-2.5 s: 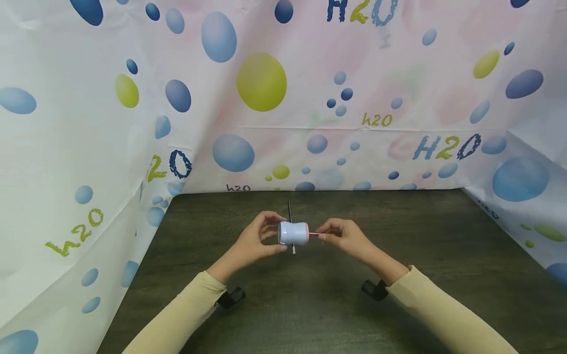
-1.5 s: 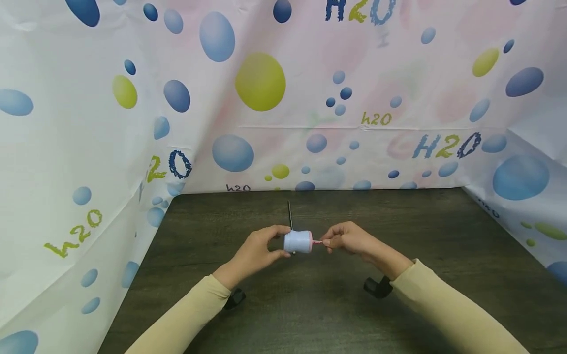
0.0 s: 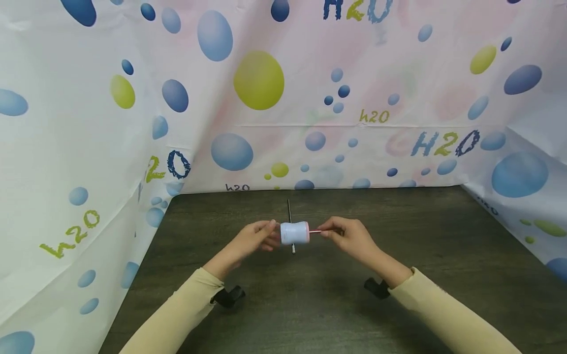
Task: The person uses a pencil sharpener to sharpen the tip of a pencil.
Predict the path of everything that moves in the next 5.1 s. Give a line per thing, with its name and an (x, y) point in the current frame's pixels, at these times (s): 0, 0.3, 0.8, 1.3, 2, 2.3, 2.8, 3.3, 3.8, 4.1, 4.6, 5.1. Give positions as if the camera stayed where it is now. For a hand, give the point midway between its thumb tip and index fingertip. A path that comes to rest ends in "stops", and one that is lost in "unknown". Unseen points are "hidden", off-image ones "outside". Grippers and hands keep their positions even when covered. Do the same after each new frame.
light blue pencil sharpener: (295, 233) (294, 240) (295, 236) (295, 239) (271, 223) (267, 220) (265, 219) (258, 219) stops
short red pencil: (319, 231) (318, 237) (319, 237) (321, 239) (334, 226) (336, 223) (338, 213) (341, 211) (342, 213) (341, 212) (334, 212) (328, 217)
left hand: (280, 225) (285, 242) (287, 238) (288, 242) (265, 226) (261, 224) (259, 222) (252, 221) stops
right hand: (320, 235) (319, 239) (319, 239) (319, 241) (337, 231) (338, 227) (340, 218) (341, 213) (340, 215) (341, 213) (334, 215) (327, 218)

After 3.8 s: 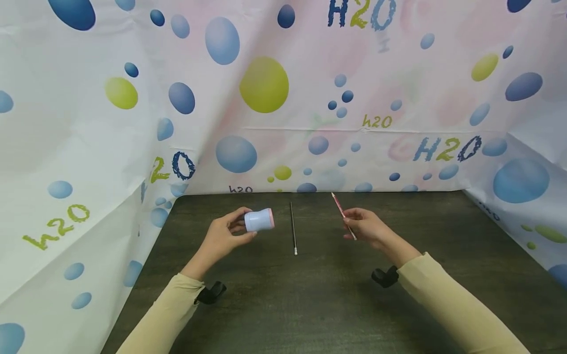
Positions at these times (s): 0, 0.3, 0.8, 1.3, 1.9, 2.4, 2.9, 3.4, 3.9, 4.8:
short red pencil: (344, 216) (343, 215) (336, 216) (330, 220) (322, 222) stops
right hand: (342, 218) (343, 216) (336, 217) (329, 221) (323, 224) (323, 228) (323, 227) (322, 228) (322, 229) (326, 226)

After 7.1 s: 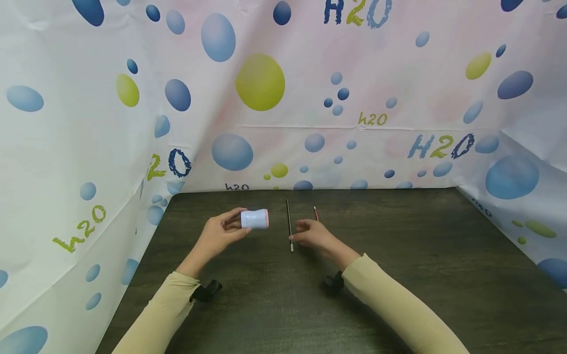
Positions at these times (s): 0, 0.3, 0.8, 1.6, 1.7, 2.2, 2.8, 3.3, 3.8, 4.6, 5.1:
long black pencil: (290, 225) (290, 225) (290, 225) (288, 226) (288, 226) (289, 225) (291, 222) (290, 224) (294, 227) (305, 230) (313, 229)
right hand: (293, 231) (292, 227) (292, 224) (286, 224) (286, 225) (288, 224) (290, 222) (289, 222) (291, 225) (304, 228) (314, 229)

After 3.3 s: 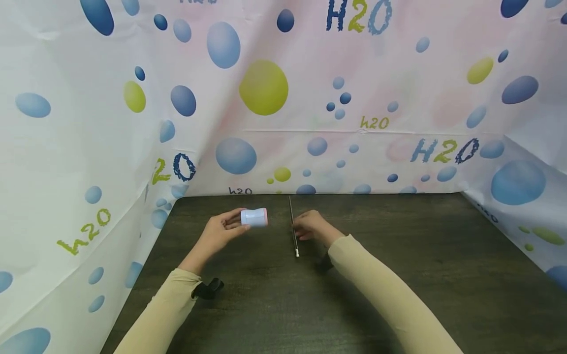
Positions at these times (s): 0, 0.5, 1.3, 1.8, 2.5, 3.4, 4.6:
light blue pencil sharpener: (254, 217) (253, 218) (253, 218) (256, 219) (266, 226) (277, 239) (281, 234)
long black pencil: (293, 226) (297, 230) (308, 232) (317, 231) (314, 234) (320, 237) (322, 235)
left hand: (245, 218) (244, 218) (245, 218) (249, 220) (257, 227) (269, 238) (272, 221)
right hand: (292, 224) (294, 227) (307, 231) (317, 231) (319, 237) stops

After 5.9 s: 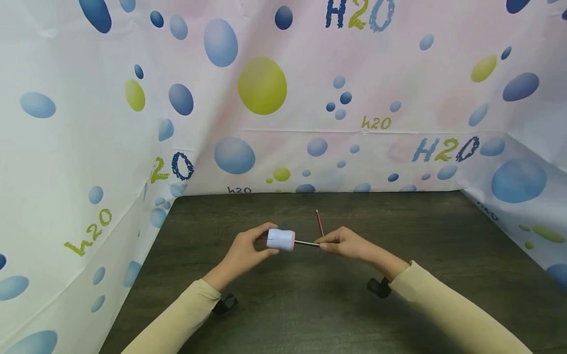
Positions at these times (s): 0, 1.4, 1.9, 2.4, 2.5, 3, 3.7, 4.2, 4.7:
left hand: (278, 240) (270, 224) (272, 241) (271, 228) (271, 229) (277, 244) (276, 241) (276, 234) (273, 236)

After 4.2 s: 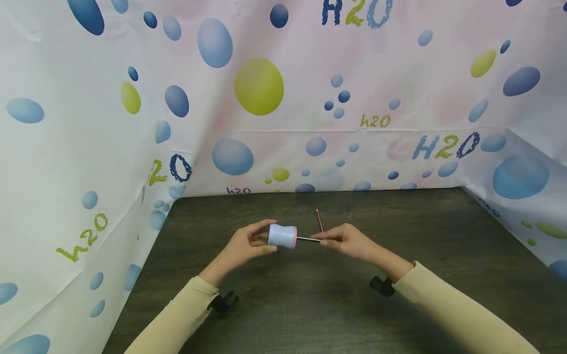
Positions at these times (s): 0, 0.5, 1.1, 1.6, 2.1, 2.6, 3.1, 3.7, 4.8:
left hand: (275, 235) (272, 237) (275, 242) (270, 232) (272, 248) (274, 243) (273, 238) (278, 248) (276, 244)
right hand: (317, 242) (322, 238) (318, 246) (324, 234) (320, 241) (315, 246) (321, 239) (319, 246) (317, 244)

